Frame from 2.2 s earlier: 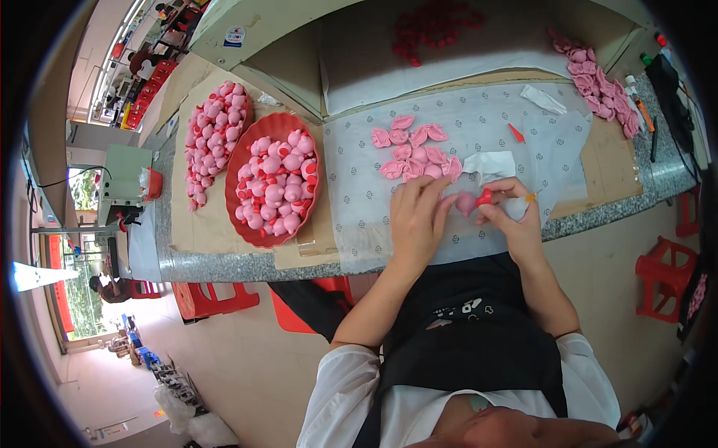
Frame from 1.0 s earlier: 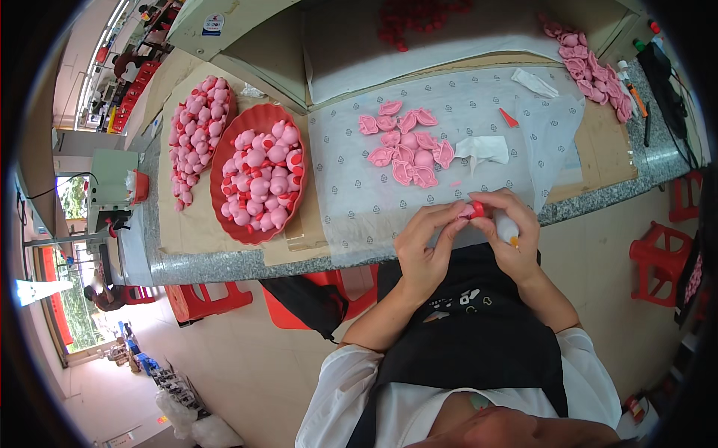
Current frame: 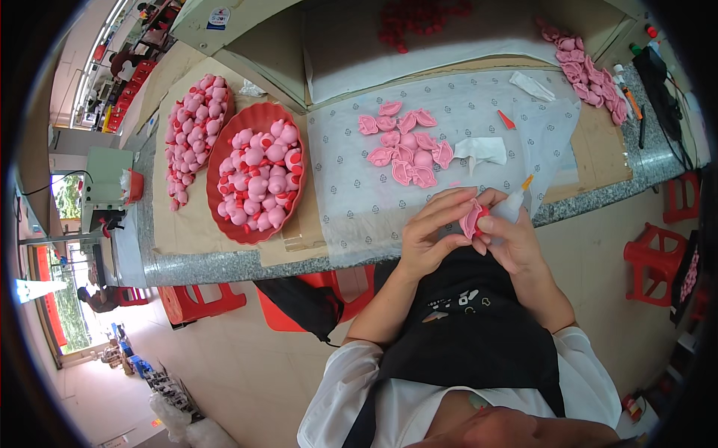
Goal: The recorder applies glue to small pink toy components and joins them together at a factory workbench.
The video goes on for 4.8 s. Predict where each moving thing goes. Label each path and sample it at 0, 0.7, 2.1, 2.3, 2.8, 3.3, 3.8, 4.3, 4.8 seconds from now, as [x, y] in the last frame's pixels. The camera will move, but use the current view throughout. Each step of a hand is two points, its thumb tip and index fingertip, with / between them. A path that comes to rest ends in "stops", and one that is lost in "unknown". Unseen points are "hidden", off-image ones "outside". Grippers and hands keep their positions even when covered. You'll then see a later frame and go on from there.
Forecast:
glue bottle with orange nozzle: [508, 207] [555, 227] [509, 268] [511, 267] [518, 260] [526, 258] [525, 255] [517, 263] [523, 258]
pink toy body half: [470, 221] [458, 212] [468, 219] [469, 221] [468, 221] [464, 218] [462, 217] [459, 214] [456, 213]
red toy feet piece: [481, 222] [459, 229] [466, 235] [466, 238] [468, 237] [466, 234] [464, 232] stops
left hand: [470, 244]/[470, 205] [435, 219]/[458, 188] [449, 230]/[470, 200] [449, 233]/[471, 202] [449, 235]/[468, 200] [445, 234]/[463, 197] [442, 232]/[460, 195] [442, 228]/[456, 192] [435, 224]/[455, 192]
right hand: [482, 219]/[478, 207] [540, 242]/[566, 207] [482, 288]/[522, 260] [484, 286]/[521, 261] [488, 276]/[528, 252] [495, 272]/[536, 249] [496, 271]/[537, 248] [487, 276]/[526, 250] [491, 276]/[530, 250]

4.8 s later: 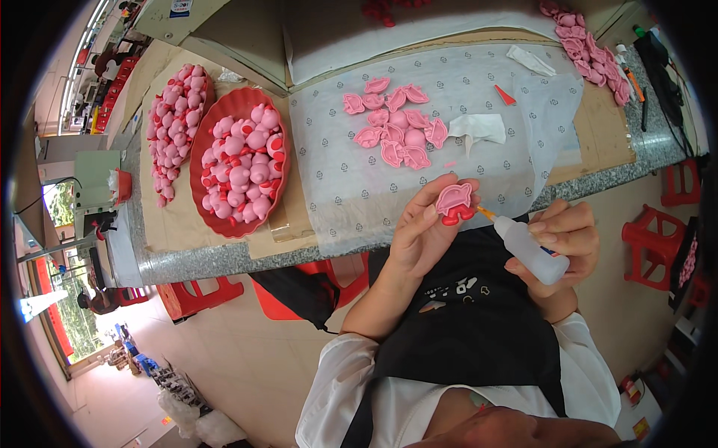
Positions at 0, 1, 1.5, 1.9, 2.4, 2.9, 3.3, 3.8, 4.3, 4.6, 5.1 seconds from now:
glue bottle with orange nozzle: [528, 250] [519, 264] [515, 263] [510, 257] [598, 142] [579, 57] [564, 70] [584, 110] [518, 199] [524, 199] [510, 183]
pink toy body half: [453, 198] hidden hidden [460, 201] [441, 197] [458, 182] [452, 182] [463, 179] [469, 195] [471, 201] [471, 202]
red toy feet piece: [458, 215] hidden hidden [462, 218] [445, 214] [462, 199] [457, 198] [465, 196] [472, 212] [475, 218] [479, 219]
pink toy body half: hidden hidden hidden hidden hidden [568, 50] [549, 71] [555, 102] [480, 198] stops
right hand: [493, 269]/[537, 242] [485, 289]/[533, 256] [482, 285]/[529, 256] [478, 279]/[524, 250] [583, 145]/[600, 128] [571, 55]/[581, 47] [562, 79]/[554, 63] [549, 116]/[550, 86] [483, 222]/[482, 183] [489, 231]/[485, 185] [493, 213]/[476, 193]

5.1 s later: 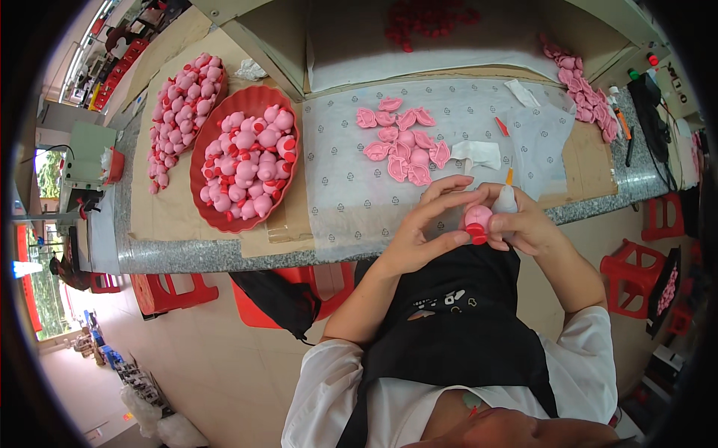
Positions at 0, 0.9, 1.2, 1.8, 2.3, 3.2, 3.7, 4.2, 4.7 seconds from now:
glue bottle with orange nozzle: [506, 202] [501, 252] [500, 254] [503, 243] [493, 222] [474, 207] [531, 190] [472, 260] [499, 226]
pink toy body half: [470, 217] [465, 238] [461, 239] [449, 237] [437, 219] [438, 218] [438, 218] [430, 209] [445, 214]
red toy feet piece: [476, 233] [450, 241] hidden hidden hidden hidden [422, 218] [422, 219] hidden
pink toy body half: [480, 216] [469, 240] [465, 241] [450, 236] [437, 217] [439, 217] [440, 217] [433, 207] [448, 213]
white tissue: [476, 153] [476, 153] [476, 153] [476, 153] [476, 153] [427, 209] [493, 181] [425, 250] [483, 163]
left hand: [467, 237]/[474, 196] [461, 251]/[462, 232] [450, 247]/[451, 235] [429, 245]/[431, 229] [443, 230]/[435, 199] [415, 215]/[434, 196] [452, 231]/[438, 200] [440, 215]/[429, 192] [439, 228]/[436, 203]
right hand: [490, 227]/[474, 210] [462, 257]/[476, 226] [457, 262]/[472, 229] [460, 249]/[468, 236] [460, 220]/[466, 207] [442, 220]/[440, 200] [494, 183]/[501, 177] [445, 237]/[453, 232] [455, 230]/[466, 216]

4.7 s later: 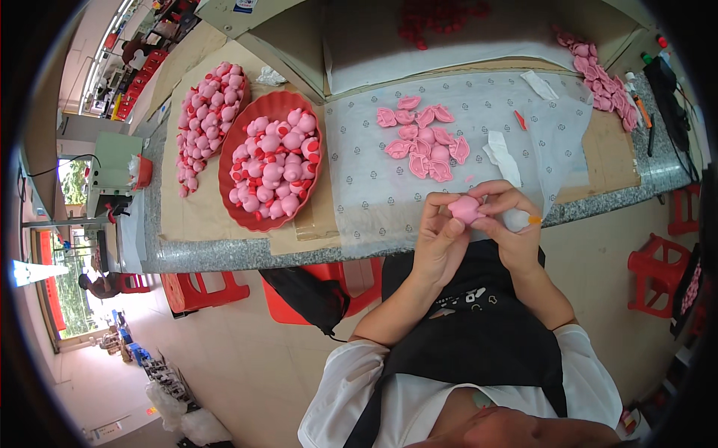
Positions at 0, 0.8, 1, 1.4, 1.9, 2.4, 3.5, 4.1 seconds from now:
glue bottle with orange nozzle: [516, 220] [512, 246] [506, 237] [522, 105] [453, 38] [517, 149] [519, 201] [516, 211]
pink toy body half: [463, 209] [471, 236] [467, 227] [260, 202] hidden hidden hidden hidden
pink toy body half: [466, 208] [471, 235] [468, 226] [261, 199] hidden hidden hidden hidden
pink toy body half: [386, 118] [386, 118] [386, 118] [386, 118] [386, 118] [424, 152] [482, 191] [477, 200]
red toy feet piece: hidden hidden hidden hidden hidden [507, 142] [492, 191] [488, 196]
left hand: [457, 223]/[454, 199] [479, 255]/[476, 208] [470, 242]/[470, 203] [277, 198]/[258, 186] [382, 124]/[376, 108] [425, 157]/[417, 143] [474, 199]/[477, 179] [472, 202]/[475, 186]
right hand: [473, 224]/[483, 211] [474, 255]/[478, 225] [467, 245]/[470, 216] [502, 115]/[494, 95] [461, 40]/[451, 24] [515, 153]/[516, 136] [488, 200]/[489, 175] [485, 206]/[484, 185]

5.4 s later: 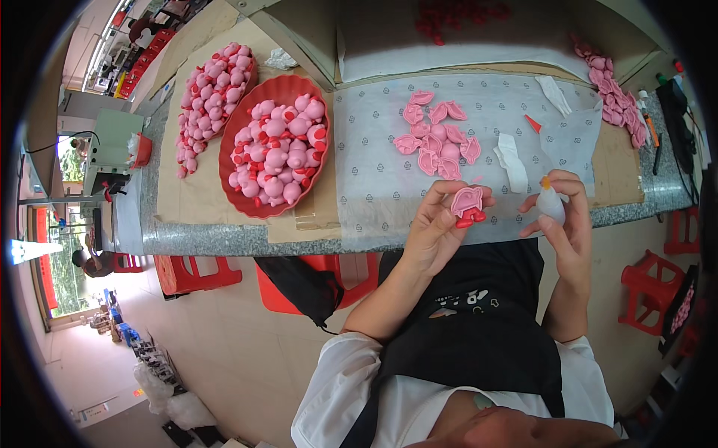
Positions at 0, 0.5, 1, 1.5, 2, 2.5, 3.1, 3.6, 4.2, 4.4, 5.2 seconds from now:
glue bottle with orange nozzle: [550, 205] [547, 258] [532, 267] [532, 268] [531, 264] [540, 256] [551, 251] [543, 249] [540, 257] [546, 257] hidden
pink toy body half: [467, 202] [482, 212] [482, 214] [483, 215] [487, 216] [487, 216] [483, 211] [482, 210] stops
red toy feet piece: [470, 218] [479, 230] [478, 231] [479, 233] [481, 233] [484, 232] [482, 227] stops
left hand: [449, 214]/[463, 181] [458, 219]/[481, 196] [460, 221]/[482, 197] [462, 223]/[484, 199] [468, 227]/[486, 200] [466, 229]/[484, 199] [463, 225]/[478, 191] [461, 225]/[478, 194] [457, 221]/[475, 191] stops
right hand: [544, 218]/[550, 183] [518, 276]/[564, 244] [499, 285]/[545, 256] [497, 287]/[544, 260] [498, 280]/[544, 255] [508, 268]/[551, 244] [518, 260]/[564, 239] [511, 263]/[555, 239] [509, 269]/[551, 245] [513, 272]/[558, 246] unknown

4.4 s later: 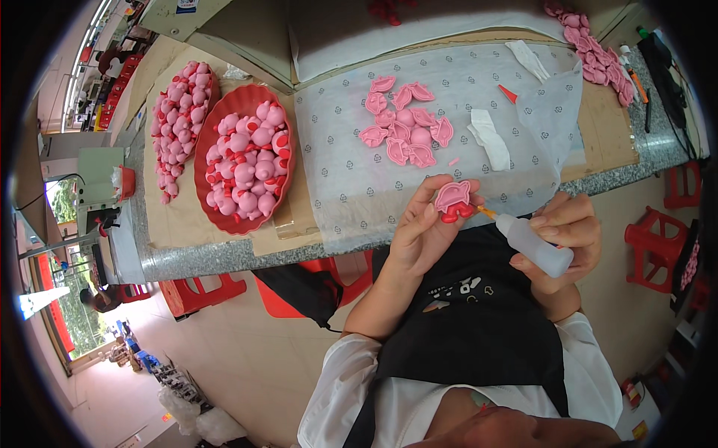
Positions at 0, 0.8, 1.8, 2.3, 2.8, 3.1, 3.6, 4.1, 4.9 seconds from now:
glue bottle with orange nozzle: [533, 245] hidden [513, 251] [574, 198] [594, 76] [603, 118] [630, 151] [523, 212] [507, 193]
pink toy body half: [452, 196] [453, 197] [459, 200] [438, 195] [449, 187] [448, 183] [474, 186] [466, 201] [471, 216]
red toy feet piece: [458, 213] [457, 212] [460, 217] [441, 212] [451, 204] [452, 200] [475, 203] [467, 221] [478, 235]
pink toy body half: hidden hidden hidden hidden [584, 72] [589, 101] [603, 128] [478, 205] [486, 215]
left hand: [430, 210]/[449, 176] [432, 209]/[451, 176] [440, 214]/[457, 180] [412, 214]/[431, 180] [427, 203]/[438, 166] [427, 198]/[439, 165] [453, 199]/[468, 165] [455, 214]/[464, 165] [464, 238]/[475, 187]

